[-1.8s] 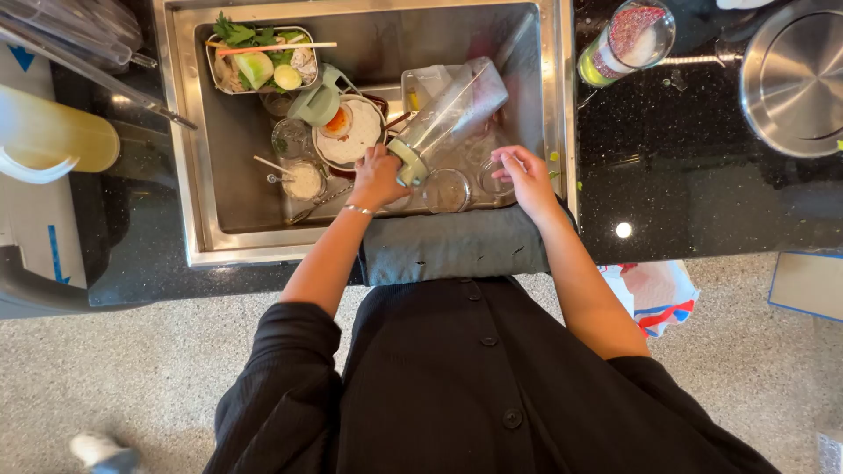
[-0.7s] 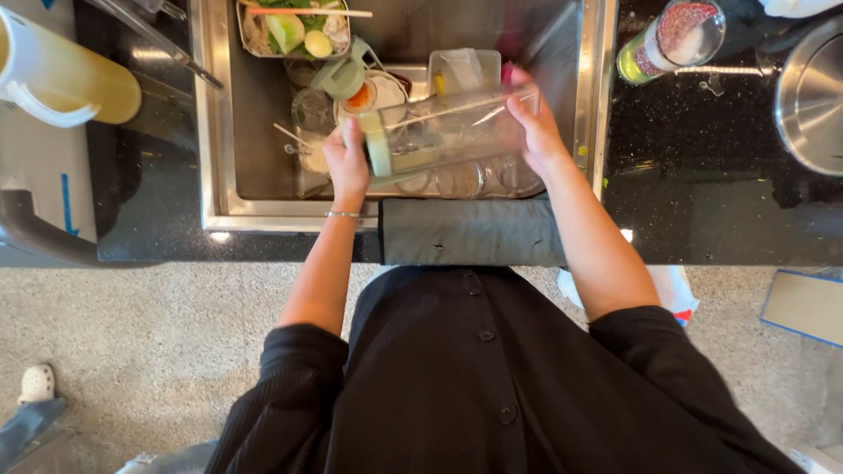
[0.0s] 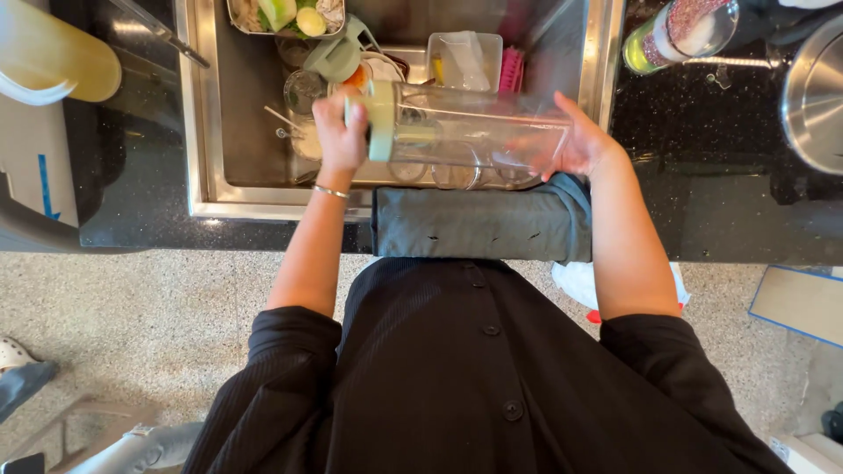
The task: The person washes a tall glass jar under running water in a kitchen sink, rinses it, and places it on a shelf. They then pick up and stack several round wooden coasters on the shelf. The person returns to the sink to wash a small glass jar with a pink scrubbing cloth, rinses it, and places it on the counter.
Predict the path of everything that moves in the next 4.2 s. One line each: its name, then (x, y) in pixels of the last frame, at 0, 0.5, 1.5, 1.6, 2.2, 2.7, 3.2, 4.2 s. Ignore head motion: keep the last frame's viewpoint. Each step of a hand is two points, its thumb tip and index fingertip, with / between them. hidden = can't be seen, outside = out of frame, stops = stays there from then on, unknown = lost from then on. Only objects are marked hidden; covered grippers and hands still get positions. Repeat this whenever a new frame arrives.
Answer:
tall clear square jar: (474, 129) (479, 119) (491, 75) (503, 67) (497, 66) (496, 68) (440, 50) (444, 75)
pale green jar lid with handle: (378, 121) (388, 123) (343, 114) (366, 127) (422, 149) (432, 124) (428, 153) (428, 153)
left hand: (361, 101)/(354, 117) (377, 115)/(365, 124) (320, 69)/(327, 103) (358, 88)/(360, 114) (436, 148)/(415, 141) (447, 140)/(419, 102) (455, 97)/(401, 29) (454, 120)/(399, 49)
right hand: (558, 91)/(514, 121) (565, 81)/(501, 119) (533, 128)/(577, 54) (538, 121)/(593, 61) (533, 128)/(587, 72) (585, 101)/(579, 78) (526, 92)/(526, 68) outside

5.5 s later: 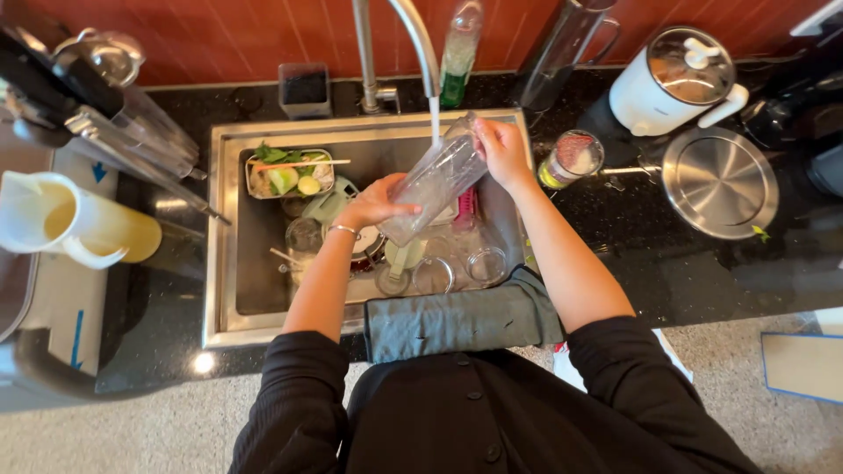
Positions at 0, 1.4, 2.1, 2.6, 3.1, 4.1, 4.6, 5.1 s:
tall clear square jar: (435, 182) (470, 180) (421, 195) (429, 160) (449, 167) (402, 174) (380, 171) (400, 168)
curved steel faucet spout: (406, 16) (406, 16) (406, 16) (406, 16) (406, 16) (321, 4) (255, 40) (255, 40)
left hand: (419, 210)/(413, 178) (462, 141)/(449, 132) (414, 207)/(395, 179) (440, 207)/(393, 162) (395, 189)/(385, 174) (384, 68)/(383, 65) (331, 121)/(351, 123) (378, 138)/(390, 149)
right hand: (482, 117)/(480, 143) (522, 177)/(521, 191) (406, 142)/(434, 155) (438, 148)/(460, 104) (434, 159)/(466, 102) (389, 187)/(399, 111) (365, 171)/(391, 106) (399, 161)/(420, 110)

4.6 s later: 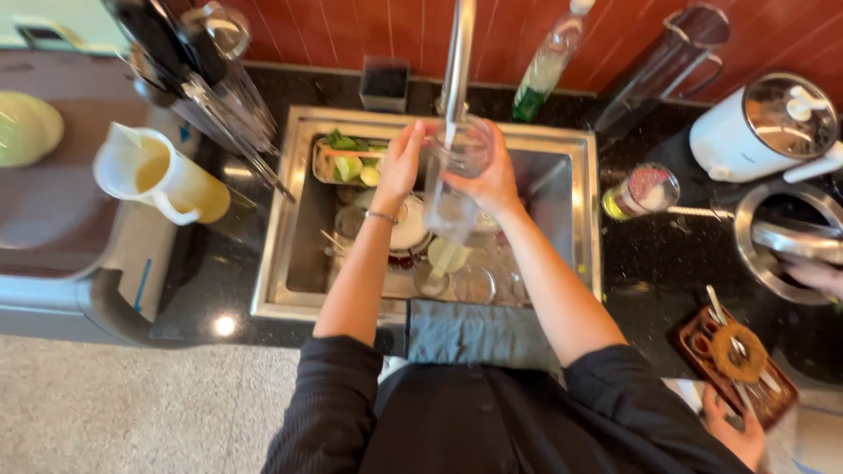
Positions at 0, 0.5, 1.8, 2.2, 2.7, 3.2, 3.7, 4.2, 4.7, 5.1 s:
tall clear square jar: (457, 178) (475, 178) (372, 193) (433, 195) (465, 186) (422, 193) (430, 178) (447, 169) (437, 169) (447, 184)
left hand: (421, 121)/(436, 125) (458, 144)/(465, 156) (363, 223)/(322, 166) (384, 190)/(376, 184) (473, 163)/(462, 168) (447, 209)/(400, 158) (454, 207)/(411, 142) (454, 204)/(410, 144) (401, 202)/(379, 144) (455, 219)/(424, 156)
right hand: (443, 175)/(482, 116) (480, 172)/(509, 125) (435, 151)/(430, 177) (465, 157)/(480, 175) (493, 162)/(508, 179) (407, 148)/(419, 174) (418, 164)/(431, 166) (428, 185)/(466, 138) (424, 188)/(457, 121) (446, 200)/(463, 142)

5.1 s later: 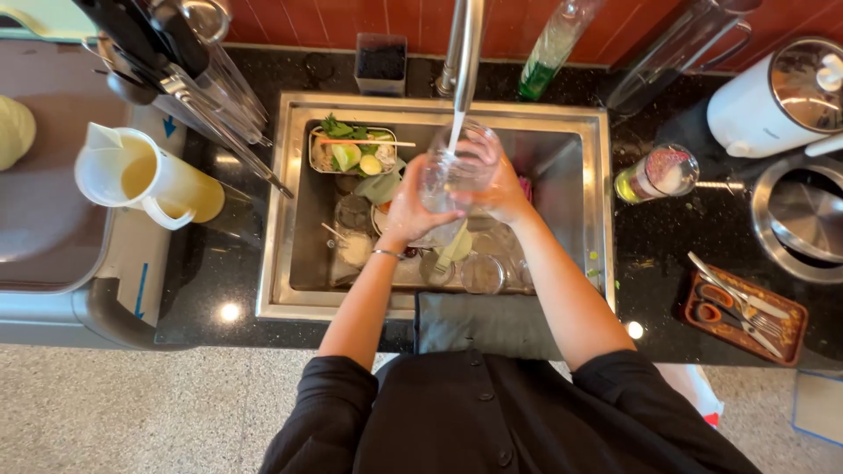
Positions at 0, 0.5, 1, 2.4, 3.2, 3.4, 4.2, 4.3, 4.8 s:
tall clear square jar: (454, 178) (492, 154) (427, 178) (356, 224) (458, 250) (481, 262) hidden hidden hidden
left hand: (465, 215)/(428, 148) (492, 187)/(476, 113) (444, 201)/(397, 134) (406, 230)/(405, 195) (475, 311)/(437, 240) (496, 309)/(458, 246) unknown
right hand: (456, 196)/(470, 131) (510, 172)/(543, 129) (481, 149)/(463, 129) (418, 280)/(423, 217) (468, 288)/(508, 227) (485, 313)/(516, 236) unknown

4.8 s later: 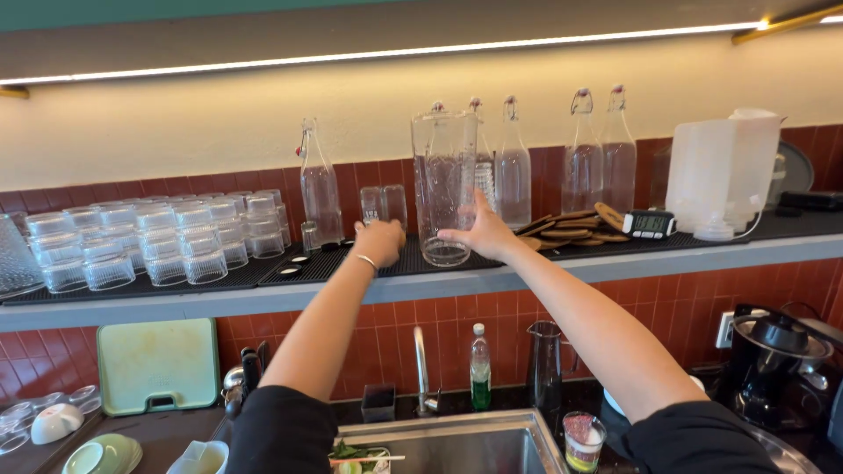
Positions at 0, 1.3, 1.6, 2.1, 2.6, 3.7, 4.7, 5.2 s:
tall clear square jar: (445, 187) (429, 177) (436, 185) stops
brown woven ring: (386, 257) (348, 251) stops
black digital timer: (648, 224) (648, 224) (648, 224) (678, 219) (709, 214) (746, 206) (768, 200) (768, 200)
stack of round wooden coasters: (577, 226) (577, 226) (577, 226) (577, 226) (638, 218) (629, 224) (582, 214) (566, 197)
left hand: (392, 248)/(394, 234) (432, 209)/(404, 195) (444, 207)/(403, 173) (576, 237)/(553, 210) (645, 237)/(643, 199) (636, 228)/(636, 209) (592, 225)/(595, 195) (572, 201)/(563, 176)
right hand: (438, 236)/(471, 184) (431, 220)/(462, 182) (429, 236)/(438, 208) (604, 212)/(608, 186) (685, 234)/(668, 192) (683, 235)/(665, 210) (607, 232)/(594, 202) (593, 198)/(587, 179)

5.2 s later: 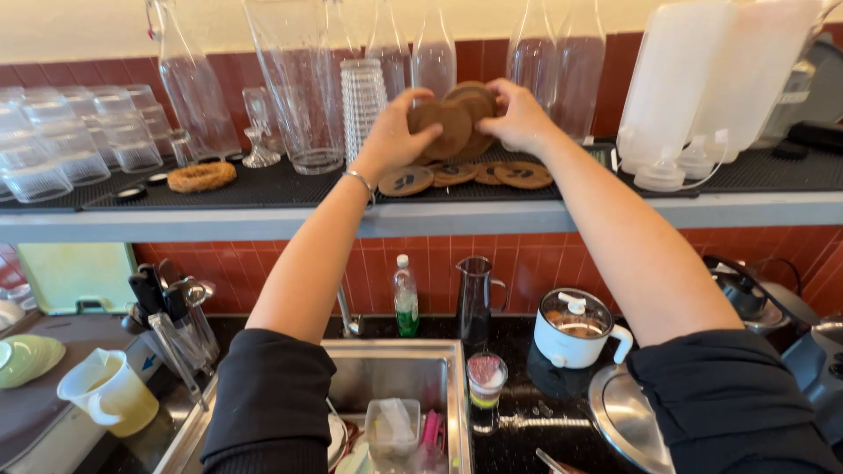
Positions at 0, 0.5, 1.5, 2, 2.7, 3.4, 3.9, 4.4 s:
stack of round wooden coasters: (454, 122) (451, 141) (458, 148) (456, 133) (457, 150) (443, 113) (437, 104) (433, 94)
left hand: (438, 131)/(432, 95) (444, 137)/(436, 102) (452, 149)/(446, 121) (431, 134)/(424, 122) (433, 113)/(453, 119) (447, 141)/(433, 84) (442, 131)/(424, 86) (439, 118)/(417, 70)
right hand: (478, 126)/(477, 98) (477, 131)/(464, 110) (474, 115)/(467, 116) (498, 119)/(488, 107) (471, 133)/(456, 116) (485, 105)/(478, 90) (504, 187)/(494, 148) (488, 191)/(483, 157)

